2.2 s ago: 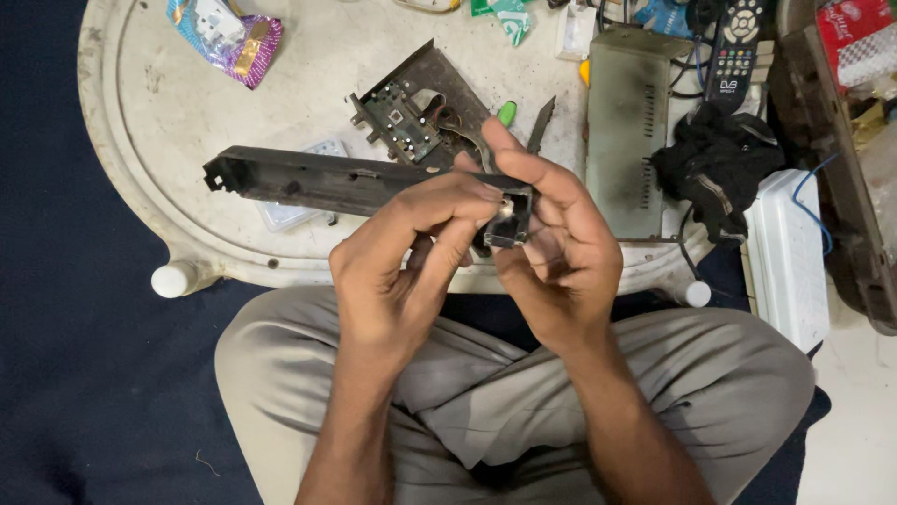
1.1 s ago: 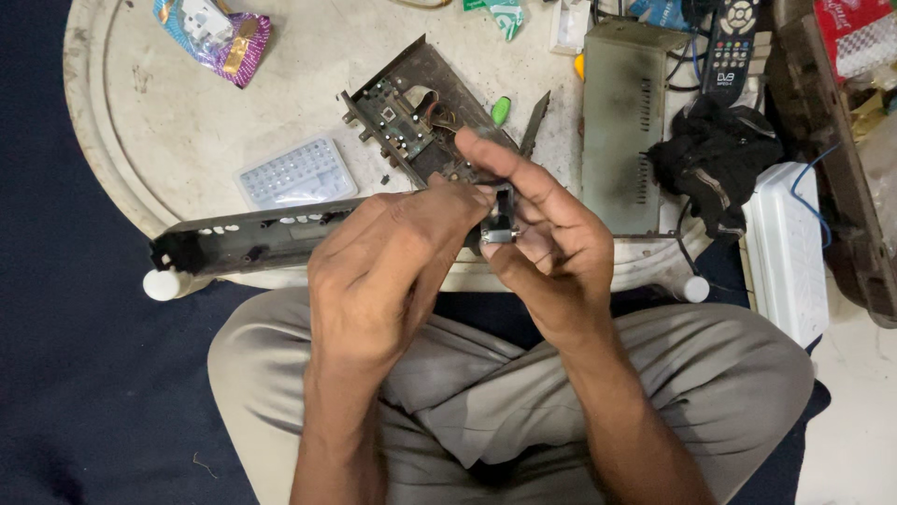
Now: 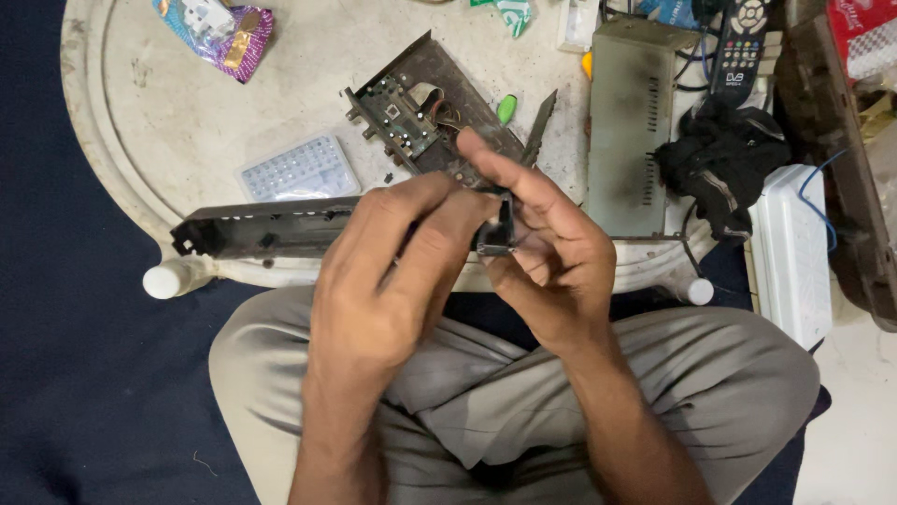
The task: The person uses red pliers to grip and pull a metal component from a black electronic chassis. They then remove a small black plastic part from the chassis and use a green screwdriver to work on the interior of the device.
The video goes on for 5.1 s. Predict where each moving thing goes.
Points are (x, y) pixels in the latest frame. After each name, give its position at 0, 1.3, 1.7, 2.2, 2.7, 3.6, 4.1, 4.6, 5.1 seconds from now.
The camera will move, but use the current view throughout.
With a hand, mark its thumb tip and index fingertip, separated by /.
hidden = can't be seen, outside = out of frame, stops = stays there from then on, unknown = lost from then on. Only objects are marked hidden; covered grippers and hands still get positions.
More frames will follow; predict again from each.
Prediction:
long black plastic front panel: (341, 227) (359, 227) (353, 226) (359, 235) (353, 236) (357, 242) (359, 250) (372, 187) (388, 174)
left hand: (470, 236)/(481, 188) (459, 237)/(470, 207) (470, 239)/(473, 206) (472, 241)/(472, 205) (471, 238)/(475, 198) (483, 245)/(492, 207) (475, 231)/(466, 202) (451, 297)/(450, 276) (407, 225)/(410, 220)
right hand: (486, 255)/(489, 155) (484, 262)/(483, 173) (484, 261)/(488, 180) (494, 262)/(484, 181) (489, 255)/(483, 170) (506, 264)/(495, 171) (516, 261)/(498, 167) (528, 217)/(531, 131) (537, 215)/(546, 129)

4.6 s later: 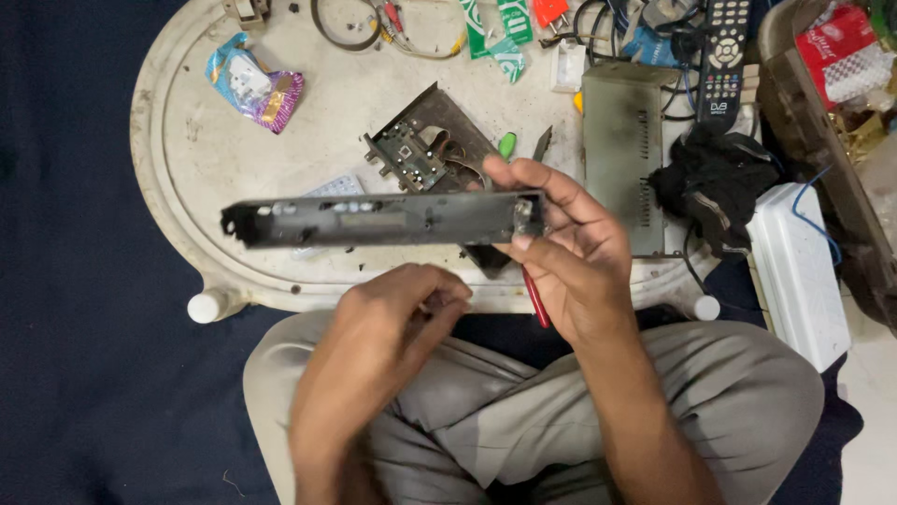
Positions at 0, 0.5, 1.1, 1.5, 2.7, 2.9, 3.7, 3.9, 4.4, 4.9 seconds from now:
long black plastic front panel: (384, 219) (398, 207) (409, 187) (400, 188) (431, 157) (440, 150) (446, 139) (449, 136) (481, 100) (498, 88)
green screwdriver: (506, 147) (506, 147) (506, 147) (506, 147) (506, 147) (506, 147) (504, 154) (504, 156) (503, 160) (497, 181)
left hand: (454, 313)/(453, 294) (422, 259)/(425, 255) (485, 243)/(445, 258) (474, 241)/(452, 256) (433, 213)/(407, 214) (451, 207)/(442, 209) (506, 221)/(506, 201) (515, 209)/(513, 191) (502, 170)/(494, 155) (489, 164)/(490, 164)
right hand: (520, 239)/(518, 166) (529, 237)/(531, 164) (537, 231)/(548, 157) (528, 233)/(538, 158) (562, 213)/(576, 137) (570, 210)/(588, 134) (571, 202)/(592, 129) (570, 204)/(591, 129) (595, 189)/(624, 120) (605, 181)/(634, 119)

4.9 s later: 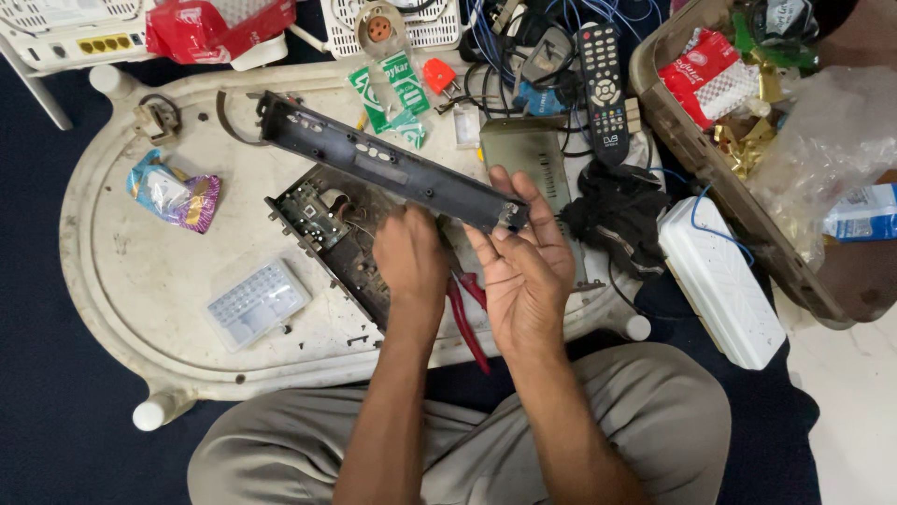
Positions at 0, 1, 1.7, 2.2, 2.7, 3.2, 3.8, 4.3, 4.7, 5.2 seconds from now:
long black plastic front panel: (391, 168) (397, 187) (311, 256) (272, 293) (266, 301) stops
green screwdriver: (408, 249) (381, 313) (287, 386) (299, 432) (285, 430) (282, 429) (280, 433) (280, 438) (269, 438) (267, 434)
left hand: (419, 224)/(421, 224) (400, 316)/(360, 293) (293, 399)/(240, 367) (341, 446)/(273, 419) (321, 449)/(241, 428) (314, 448)/(246, 420) (315, 451)/(256, 422) (322, 447)/(256, 422) (312, 449)/(247, 425) (312, 449)/(243, 419)
right hand: (501, 236)/(519, 177) (502, 255)/(516, 196) (440, 291)/(447, 215) (418, 322)/(423, 238) (412, 324)/(420, 244) (408, 329)/(410, 246) (402, 331)/(403, 248) (403, 332)/(407, 249) (399, 330)/(401, 251) (404, 331)/(397, 251)

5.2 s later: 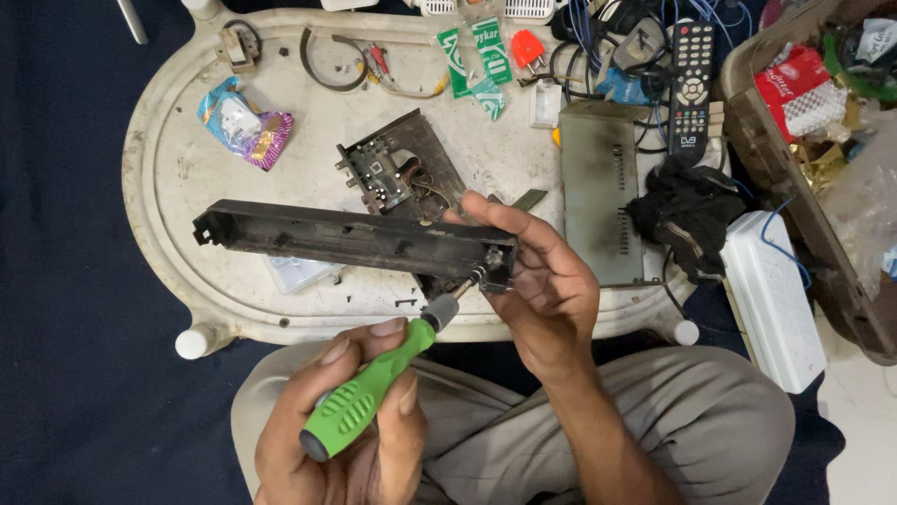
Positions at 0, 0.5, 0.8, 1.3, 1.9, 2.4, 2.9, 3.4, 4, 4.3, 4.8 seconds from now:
left hand: (403, 386)/(345, 346) (394, 387)/(339, 349) (395, 385)/(339, 345) (394, 383)/(339, 345) (387, 380)/(339, 348) (385, 379)/(331, 345) (389, 377)/(328, 341) (395, 379)/(334, 342) (399, 374)/(338, 340) (404, 371)/(343, 341) (422, 374)/(361, 343)

